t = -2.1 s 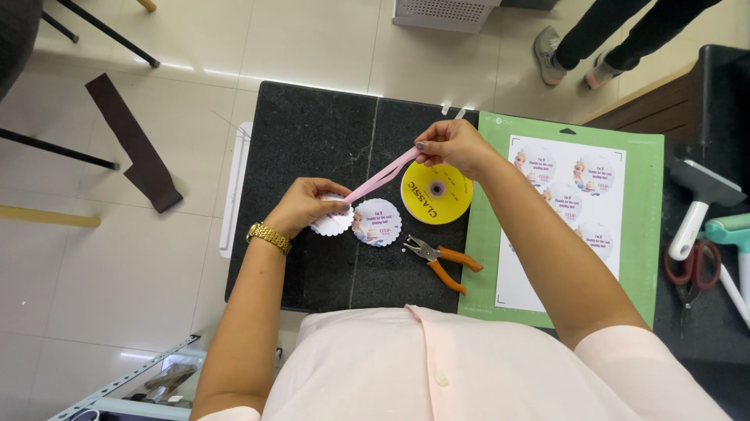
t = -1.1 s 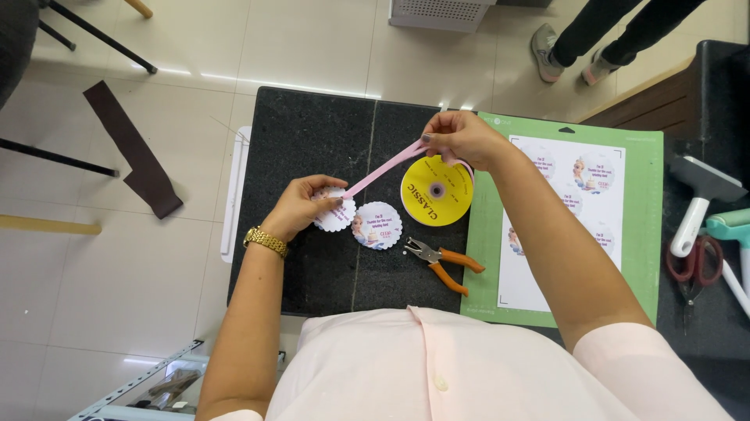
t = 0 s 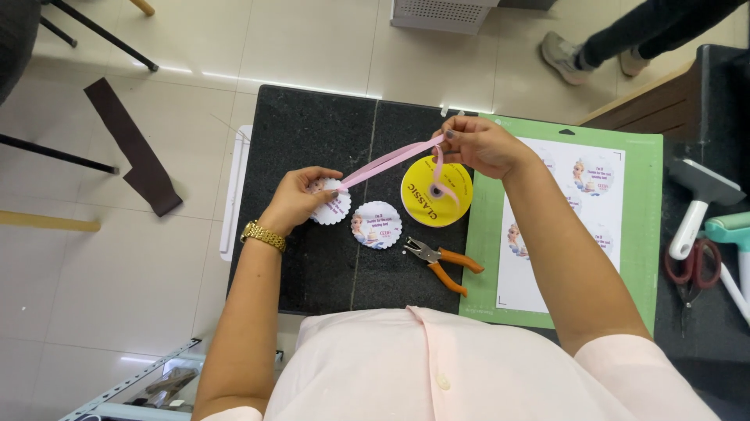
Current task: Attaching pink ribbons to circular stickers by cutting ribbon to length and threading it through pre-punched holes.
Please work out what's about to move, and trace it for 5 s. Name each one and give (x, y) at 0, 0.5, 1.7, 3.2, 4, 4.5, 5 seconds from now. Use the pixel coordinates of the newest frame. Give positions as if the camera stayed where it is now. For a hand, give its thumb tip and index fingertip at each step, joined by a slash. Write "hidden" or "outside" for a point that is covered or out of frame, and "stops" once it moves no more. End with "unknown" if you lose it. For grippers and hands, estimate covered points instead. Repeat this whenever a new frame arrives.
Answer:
pink ribbon: (393, 159) (396, 162) (397, 165) (436, 161) (414, 138) (413, 118) (422, 116)
round scalloped sticker with punched hole: (329, 203) (327, 206) (326, 206) hidden (346, 199) (356, 179) (360, 183)
scissors with dark red handles: (690, 275) (690, 275) (690, 275) (690, 275) (689, 265) (692, 263) (620, 288)
left hand: (341, 201)/(345, 181) (335, 203)/(341, 184) (332, 199)/(338, 184) (437, 167)/(436, 175) (431, 132)/(423, 150) (423, 118)/(424, 125) (429, 123)/(432, 126)
right hand: (441, 132)/(439, 137) (445, 140)/(442, 141) (445, 147)/(445, 146) (438, 158)/(438, 155) (673, 283)/(690, 269) (660, 279)/(695, 273) (646, 308)/(626, 275)

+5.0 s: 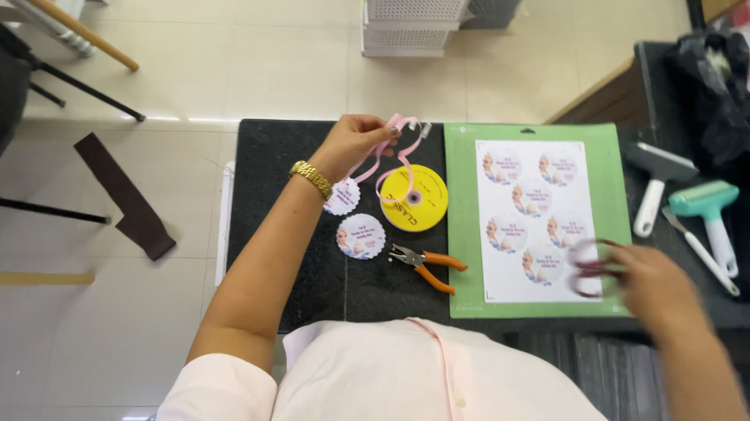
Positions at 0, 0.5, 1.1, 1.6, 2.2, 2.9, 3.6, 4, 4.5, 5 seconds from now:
pink ribbon: (391, 129) (387, 150) (415, 141) (408, 138) (391, 125) (386, 124) (381, 114) (375, 117) (372, 130) (373, 135)
round scalloped sticker with punched hole: (342, 196) (355, 197) (355, 193) (354, 199) (344, 193) (350, 201) (353, 198) (348, 204) (349, 215) (347, 221)
scissors with dark red handles: (604, 269) (464, 198) (427, 171) stops
left hand: (398, 134)/(402, 136) (390, 156)/(392, 157) (410, 146)/(412, 148) (383, 191)/(382, 175) (348, 189)/(350, 175) (356, 201)/(355, 182) (356, 201)/(356, 182) (354, 206)/(355, 200) (348, 203)/(354, 204) (347, 208)/(351, 201)
right hand: (633, 287)/(610, 257) (478, 199)/(451, 207) (424, 151)/(419, 155) (427, 114)/(428, 119) (412, 84)/(413, 86) (397, 77)/(397, 82) (388, 71)/(390, 76) (379, 75)/(382, 83) (378, 86)/(379, 93) (378, 94)/(381, 99)

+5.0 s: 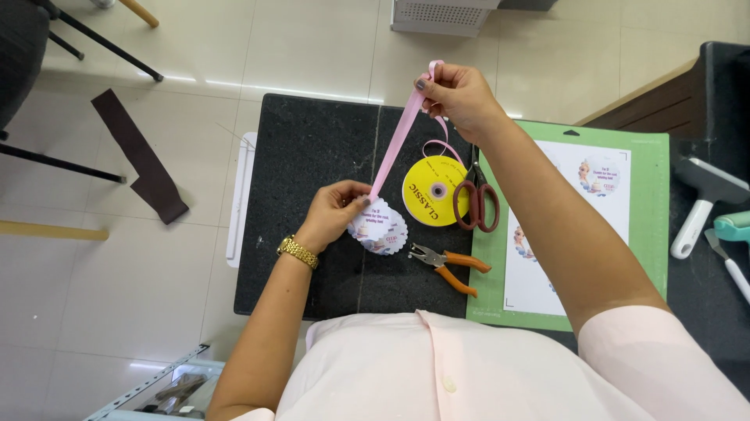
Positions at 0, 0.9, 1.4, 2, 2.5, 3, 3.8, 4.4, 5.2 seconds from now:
pink ribbon: (404, 126) (388, 162) (391, 169) (374, 196) (368, 227) (386, 143) (427, 118) (379, 154) (346, 150)
round scalloped sticker with punched hole: (370, 218) (361, 229) (364, 229) (368, 222) (369, 228) (327, 269) (334, 267) stops
left hand: (368, 201)/(374, 193) (358, 218)/(365, 208) (366, 217)/(375, 206) (359, 212)/(363, 198) (364, 218)/(372, 214) (328, 258)/(335, 251) (389, 156)/(396, 168) (340, 167)/(329, 178) (285, 150)/(278, 167)
right hand: (415, 82)/(418, 88) (412, 166)/(407, 165) (400, 238)/(381, 216) (381, 198)/(362, 193) (376, 200)/(369, 198) (414, 123)/(412, 123) (411, 147)/(399, 139) (418, 148)/(410, 162) (398, 148)/(394, 153)

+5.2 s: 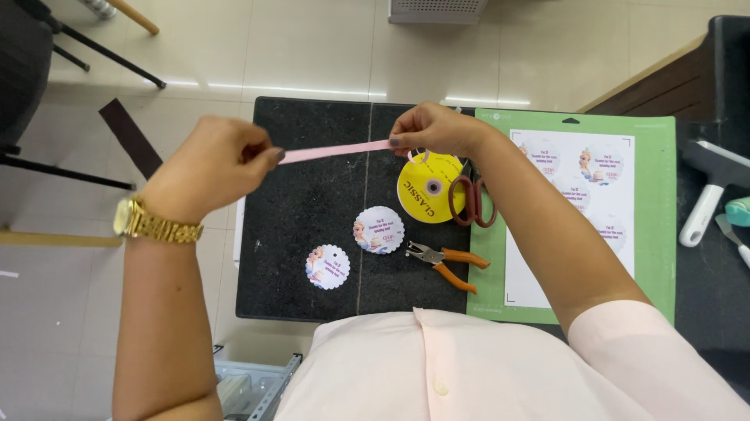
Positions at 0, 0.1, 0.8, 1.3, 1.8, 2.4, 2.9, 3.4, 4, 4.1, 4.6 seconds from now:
pink ribbon: (335, 151) (336, 156) (337, 171) (353, 202) (340, 206) (390, 172) (441, 97) (494, 95) (534, 85) (547, 84) (573, 108)
left hand: (272, 155)/(266, 172) (273, 170)/(272, 182) (283, 192)/(283, 194) (369, 179)/(381, 185) (373, 184)/(377, 175) (402, 139)/(403, 141) (426, 122)/(437, 134) (412, 147)/(418, 152) (410, 157)/(416, 153) (419, 159)/(422, 162) (424, 162)/(424, 171)
right hand: (389, 146)/(386, 151) (392, 144)/(389, 148) (395, 156)/(395, 157) (370, 190)/(379, 185) (381, 177)/(376, 170) (409, 127)/(400, 118) (465, 70)/(458, 59) (571, 54)/(575, 44) (648, 27)/(660, 15) (663, 23)/(678, 11) (715, 56)/(719, 47)

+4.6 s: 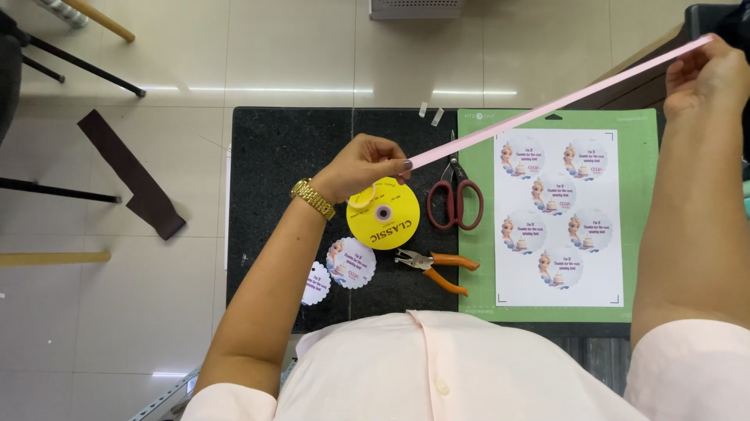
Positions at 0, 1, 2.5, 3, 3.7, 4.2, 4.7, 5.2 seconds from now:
pink ribbon: (558, 104) (525, 156) (530, 161) (531, 156) (532, 157) (537, 159) (534, 160) (531, 160)
scissors with dark red handles: (455, 191) (455, 191) (462, 257) (492, 241) (470, 236) (471, 238) (472, 240) (481, 244)
left hand: (410, 167)/(410, 176) (414, 207)/(414, 203) (419, 226)/(439, 207) (411, 167)/(419, 158) (425, 199)/(426, 178) (428, 214)/(440, 193) (428, 207)/(446, 190) (423, 211)/(440, 191)
right hand: (697, 45)/(701, 36) (640, 122)/(651, 95) (458, 278)/(456, 248) (484, 260)/(486, 233) (462, 258)/(456, 219) (467, 260)/(462, 223) (473, 263)/(462, 227) (488, 271)/(471, 235)

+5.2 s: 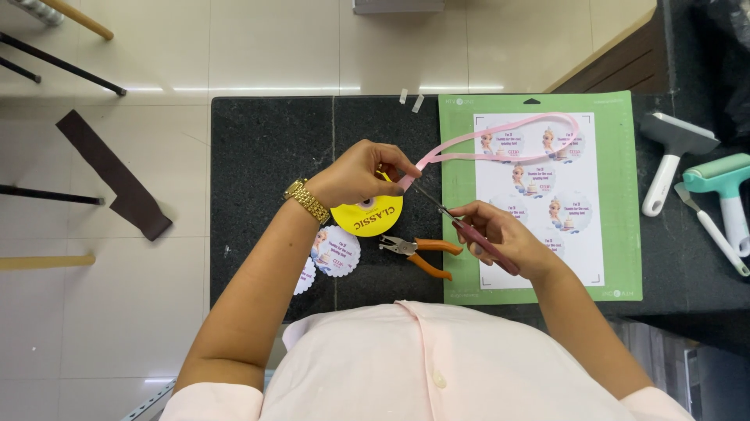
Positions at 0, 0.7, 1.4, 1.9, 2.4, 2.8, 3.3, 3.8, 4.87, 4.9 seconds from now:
pink ribbon: (506, 140) (504, 141) (503, 141) (504, 141) (512, 143) (512, 144) (496, 143) (487, 144) (493, 137) (495, 137)
scissors with dark red handles: (461, 226) (459, 226) (455, 228) (453, 230) (457, 239) (463, 239) (459, 234) (475, 242) stops
left hand: (403, 195)/(419, 175) (405, 198)/(419, 178) (402, 206)/(417, 184) (400, 211)/(420, 191) (407, 218)/(429, 199) (413, 224)/(433, 203) (391, 217)/(398, 202) (275, 187)/(277, 178) (364, 181)/(367, 180) (369, 173)/(373, 172)
right hand: (468, 252)/(452, 219) (465, 254)/(449, 220) (465, 256)/(448, 222) (458, 255)/(446, 225) (458, 263)/(447, 233) (462, 262)/(449, 228) (453, 225)/(443, 214) (422, 181)/(414, 181) (433, 166)/(423, 162) (433, 165)/(423, 162)

